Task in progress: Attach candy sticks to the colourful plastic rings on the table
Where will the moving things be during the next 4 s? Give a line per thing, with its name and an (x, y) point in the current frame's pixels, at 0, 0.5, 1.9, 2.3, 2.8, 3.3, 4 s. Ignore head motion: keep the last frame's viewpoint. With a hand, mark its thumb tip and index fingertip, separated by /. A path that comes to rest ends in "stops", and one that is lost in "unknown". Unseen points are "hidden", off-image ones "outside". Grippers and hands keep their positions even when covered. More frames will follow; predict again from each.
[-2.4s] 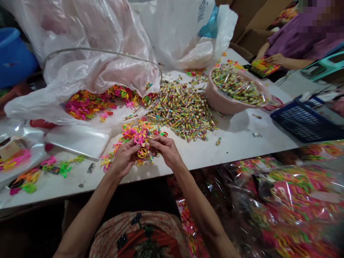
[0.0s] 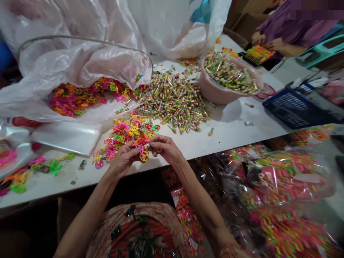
yellow and magenta plastic ring toy: hidden hidden hidden (104, 105) (114, 125) (136, 134) (149, 148)
candy stick: hidden hidden hidden hidden (166, 117) (154, 143) (157, 144)
right hand: (150, 144)/(149, 143) (153, 144)/(154, 146) (172, 125)/(171, 122) (169, 119)/(165, 117) (163, 117)/(164, 116) (150, 144)/(153, 142) (156, 144)/(157, 143)

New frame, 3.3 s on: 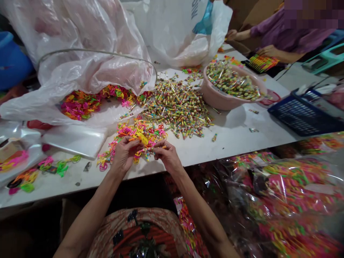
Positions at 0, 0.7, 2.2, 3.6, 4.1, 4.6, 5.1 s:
yellow and magenta plastic ring toy: (140, 138) (152, 152) hidden hidden hidden hidden hidden
orange plastic ring toy: hidden hidden hidden (103, 103) (139, 142) (150, 152) (153, 156)
candy stick: hidden hidden (182, 139) (177, 148) (153, 144) (156, 151) (159, 156)
left hand: (141, 141)/(133, 140) (154, 151)/(152, 146) (94, 114)/(89, 112) (106, 108)/(105, 98) (141, 146)/(138, 142) (152, 153)/(147, 149) (157, 157)/(150, 155)
right hand: (153, 148)/(157, 147) (159, 148)/(160, 147) (171, 135)/(174, 135) (167, 144)/(169, 145) (152, 141)/(155, 139) (156, 149)/(157, 148) (155, 153)/(157, 154)

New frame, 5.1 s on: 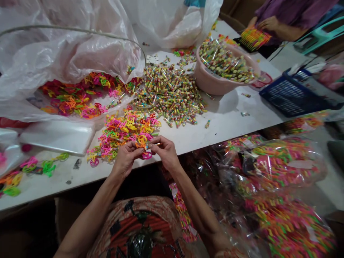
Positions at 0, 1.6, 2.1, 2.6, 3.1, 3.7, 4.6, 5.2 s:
orange plastic ring toy: (144, 147) (164, 131) (164, 131) (164, 131) (164, 131) (164, 131) (164, 131) hidden
candy stick: (151, 146) hidden hidden hidden (174, 133) (174, 133) (174, 133) hidden
red plastic ring toy: hidden (88, 100) (114, 122) (146, 146) (151, 148) (154, 153) (156, 145) hidden
candy stick: hidden hidden (161, 118) (162, 138) (158, 144) (161, 148) (162, 142) hidden
left hand: (148, 148)/(142, 147) (93, 105)/(93, 96) (106, 117)/(108, 118) (149, 145)/(145, 135) (152, 144)/(145, 144) (157, 147)/(152, 147) (160, 137)/(156, 143) (100, 100)/(104, 101)
right hand: (146, 144)/(149, 145) (169, 121)/(168, 119) (158, 120)/(161, 121) (158, 137)/(162, 135) (155, 143)/(156, 141) (159, 144)/(160, 144) (159, 136)/(160, 138) (179, 120)/(177, 119)

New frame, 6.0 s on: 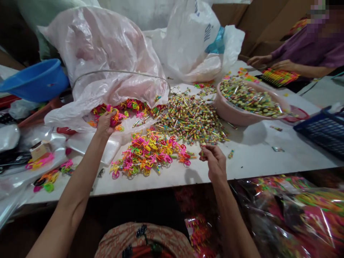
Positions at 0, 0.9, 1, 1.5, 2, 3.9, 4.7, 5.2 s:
bunch of orange, green and pink plastic rings: (114, 118) (171, 172) (169, 171) (171, 180) (173, 185) (167, 182) (176, 190) (173, 188)
candy stick: (205, 145) (192, 159) (198, 162) (193, 171) (192, 180) hidden hidden hidden
left hand: (120, 112)/(117, 111) (183, 175)/(178, 163) (181, 169)/(175, 157) (181, 167)/(176, 164) (185, 176)/(180, 169) (176, 160)/(178, 165) (189, 180)/(193, 174) (185, 176)/(186, 172)
right hand: (203, 147)/(204, 147) (192, 161)/(193, 162) (194, 162)/(195, 161) (188, 171)/(187, 169) (193, 178)/(190, 172) unknown

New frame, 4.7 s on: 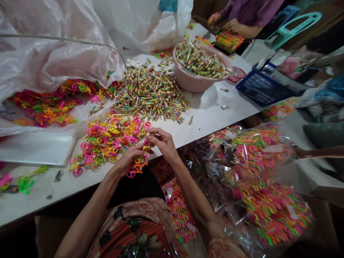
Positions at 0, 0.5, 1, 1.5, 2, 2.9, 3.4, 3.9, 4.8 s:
bunch of orange, green and pink plastic rings: (137, 165) (138, 163) (134, 168) (138, 169) (135, 169) (130, 166) (105, 152) (128, 147) (139, 151)
candy stick: (148, 137) (152, 137) (157, 129) (163, 139) (152, 151) (143, 150) hidden hidden hidden
candy stick: hidden hidden hidden hidden hidden hidden (160, 118) (167, 126) (148, 148)
left hand: (148, 152)/(153, 145) (148, 149)/(148, 146) (141, 144)/(150, 147) (147, 153)/(143, 152) (147, 153)/(141, 151) (143, 151)/(135, 152) (97, 130)/(102, 138) (118, 133)/(126, 138) (143, 152)/(140, 145)
right hand: (146, 136)/(147, 134) (149, 138)/(149, 135) (156, 130)/(155, 129) (155, 138)/(153, 136) (151, 150)/(151, 149) (141, 147)/(145, 150) (156, 117)/(154, 114) (161, 125)/(160, 122) (149, 145)/(148, 148)

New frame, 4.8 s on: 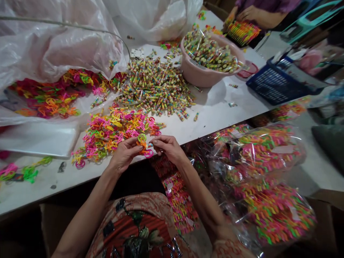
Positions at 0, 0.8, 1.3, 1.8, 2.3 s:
bunch of orange, green and pink plastic rings: (143, 146) (126, 140) hidden hidden hidden
candy stick: (152, 144) (134, 136) hidden hidden hidden
yellow and red plastic ring toy: hidden hidden hidden (62, 96) (130, 138)
left hand: (146, 148)/(144, 140) (128, 140)/(125, 134) (72, 109)/(68, 102) (74, 102)/(70, 101) (132, 137)/(128, 135)
right hand: (153, 141)/(151, 144) (129, 135)/(131, 141) (150, 116)/(149, 114) (181, 116)/(177, 114) (137, 133)/(141, 131)

